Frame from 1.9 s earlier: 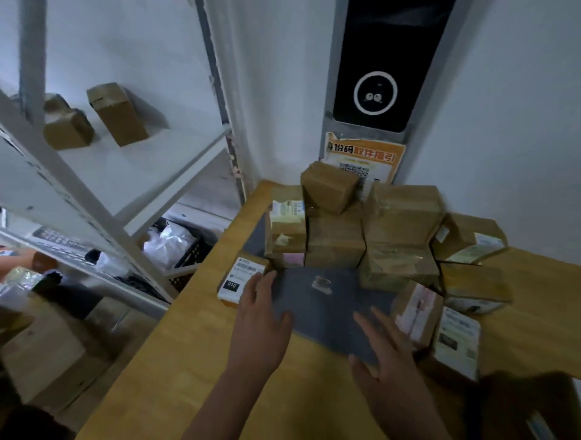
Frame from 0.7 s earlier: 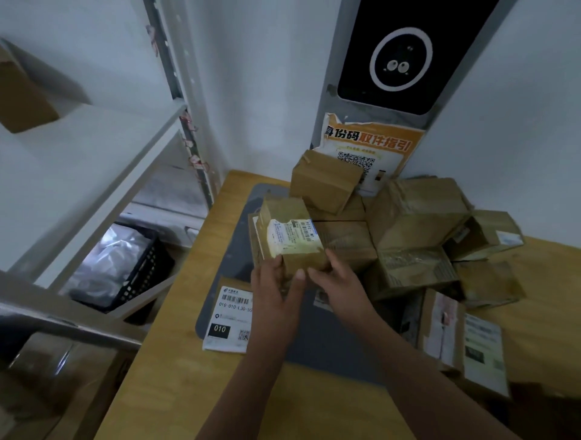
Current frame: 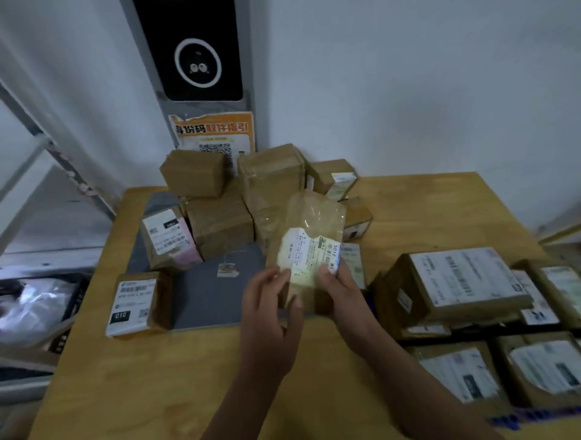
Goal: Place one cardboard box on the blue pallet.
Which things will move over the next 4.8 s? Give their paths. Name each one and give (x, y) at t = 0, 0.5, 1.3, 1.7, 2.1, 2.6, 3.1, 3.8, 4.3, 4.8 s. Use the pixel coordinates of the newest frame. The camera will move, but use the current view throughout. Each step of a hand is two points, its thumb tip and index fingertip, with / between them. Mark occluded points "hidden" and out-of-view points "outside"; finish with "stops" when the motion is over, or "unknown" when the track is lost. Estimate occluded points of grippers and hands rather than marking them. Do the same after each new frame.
narrow taped cardboard box with yellowish label: (309, 249) outside outside outside (530, 271) (530, 275) (535, 276) (537, 287) stops
left hand: (292, 295)/(285, 269) (523, 319)/(494, 296) outside (554, 309)/(534, 270) (522, 310)/(511, 271) (516, 309)/(512, 272) (519, 316)/(509, 275) (438, 300)/(413, 258) (259, 264)/(238, 229) (257, 198)/(239, 172)
right hand: (316, 263)/(311, 251) (544, 282)/(527, 253) outside outside (522, 287)/(530, 270) (529, 293)/(534, 276) (542, 294)/(546, 271) (452, 297)/(444, 264) (303, 235)/(297, 206) (278, 175)/(296, 149)

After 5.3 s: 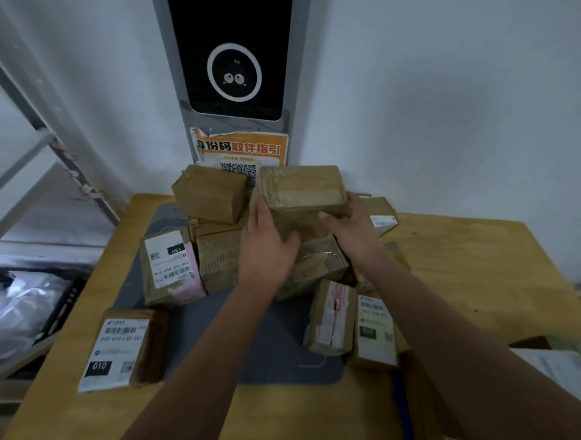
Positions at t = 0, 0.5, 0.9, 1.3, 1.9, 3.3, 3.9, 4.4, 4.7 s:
plain taped cardboard box: (300, 200) (452, 215) outside outside outside outside outside outside outside
left hand: (296, 230)/(262, 192) (453, 278)/(407, 225) outside outside outside outside outside/(502, 431) outside/(507, 435) outside
right hand: (317, 209)/(340, 190) (525, 257)/(556, 205) outside outside outside outside outside outside outside

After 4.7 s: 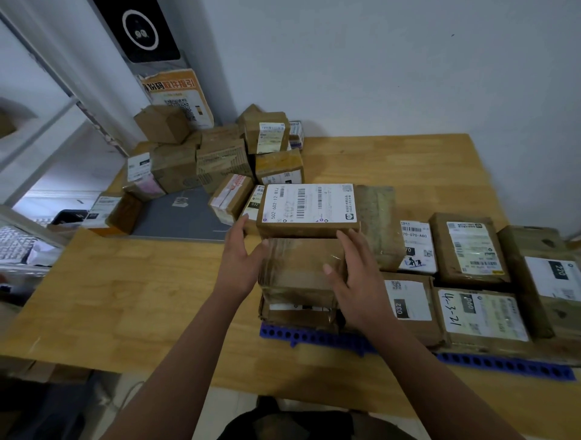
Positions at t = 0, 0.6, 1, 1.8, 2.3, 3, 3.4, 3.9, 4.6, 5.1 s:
cardboard box with torn corrugated face and blue print: (222, 156) (222, 156) (222, 156) (218, 160) (199, 133) (260, 81) (454, 119) (482, 209) (453, 233) (451, 234)
left hand: (264, 237)/(243, 212) (193, 219)/(178, 195) (152, 211)/(148, 191) (203, 180)/(197, 164) (184, 157)/(178, 139) (222, 113)/(222, 104) (407, 140)/(396, 110) (449, 214)/(445, 187) (421, 231)/(422, 218) (410, 233)/(406, 220)
right hand: (328, 263)/(341, 230) (255, 229)/(255, 197) (172, 208)/(177, 185) (219, 159)/(239, 152) (203, 132)/(223, 122) (282, 86)/(303, 63) (499, 126)/(526, 112) (544, 212)/(544, 207) (505, 226)/(509, 223) (506, 228)/(495, 229)

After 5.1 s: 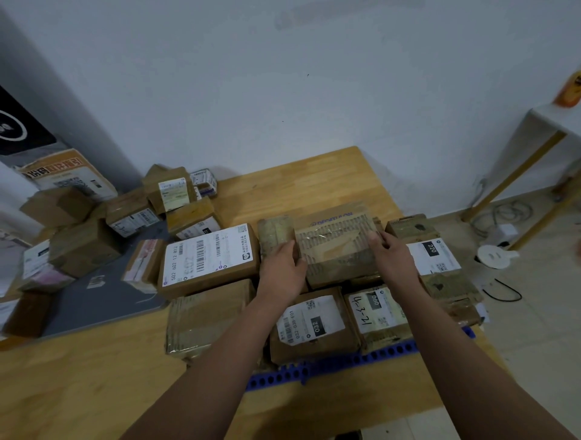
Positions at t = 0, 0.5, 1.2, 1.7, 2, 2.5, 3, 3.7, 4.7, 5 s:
cardboard box with torn corrugated face and blue print: (337, 245) (339, 245) (345, 244) (350, 244) (355, 255) (352, 283) (355, 306) (311, 308) stops
left hand: (301, 256)/(298, 244) (297, 269)/(297, 255) (307, 280)/(297, 247) (301, 265)/(301, 240) (324, 259)/(312, 237) (325, 288)/(308, 260) (322, 318)/(313, 287) (278, 324)/(273, 296) (276, 320)/(273, 300) (273, 291)/(273, 268)
right hand: (369, 230)/(370, 231) (368, 231)/(371, 232) (388, 237)/(382, 238) (392, 239)/(387, 245) (400, 254)/(387, 257) (400, 282)/(386, 284) (405, 307)/(391, 299) (352, 304)/(345, 290) (350, 280)/(348, 272) (326, 247)/(333, 238)

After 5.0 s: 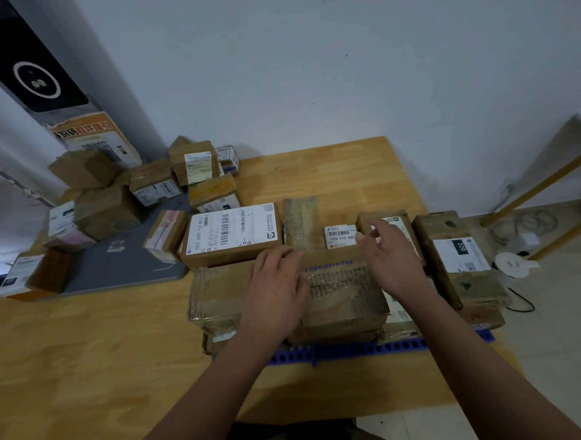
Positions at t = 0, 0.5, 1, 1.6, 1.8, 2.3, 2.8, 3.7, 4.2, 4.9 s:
narrow taped cardboard box with yellowish label: (303, 224) (303, 224) (306, 229) (311, 210) (312, 204) (325, 201) (320, 236) stops
left hand: (301, 271)/(301, 249) (285, 207)/(290, 187) (300, 209)/(304, 203) (315, 161)/(293, 165) (310, 161)/(290, 163) (304, 178)/(302, 167) (297, 198)/(273, 220) (291, 204)/(284, 195) (218, 195)/(215, 182) (131, 248)/(136, 236)
right hand: (358, 233)/(365, 225) (315, 214)/(328, 202) (291, 219)/(307, 227) (312, 189)/(316, 178) (312, 185)/(316, 160) (329, 223)/(331, 174) (328, 254)/(309, 208) (309, 223)/(301, 197) (229, 203)/(225, 183) (152, 227)/(151, 228)

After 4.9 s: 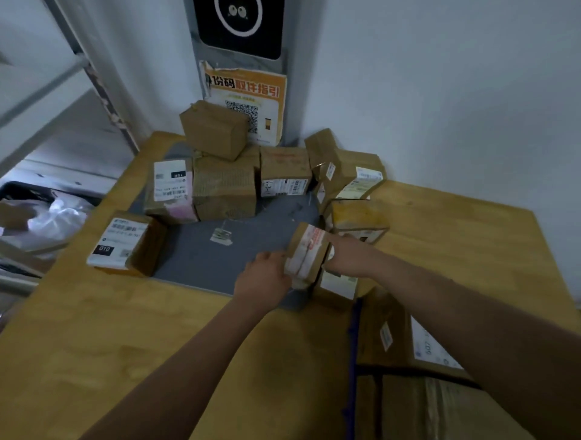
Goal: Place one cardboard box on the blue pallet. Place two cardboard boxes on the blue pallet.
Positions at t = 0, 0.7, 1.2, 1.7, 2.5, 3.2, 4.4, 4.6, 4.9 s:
small cardboard box with red-and-white tape: (307, 254) (311, 254) (292, 227) (382, 180) outside outside outside outside outside
left hand: (284, 274)/(283, 254) (319, 270)/(298, 235) (293, 236)/(276, 212) (406, 219)/(381, 173) outside outside outside outside outside
right hand: (323, 261)/(318, 259) (319, 273)/(343, 257) (316, 226)/(334, 225) (403, 176)/(402, 171) outside outside outside outside outside

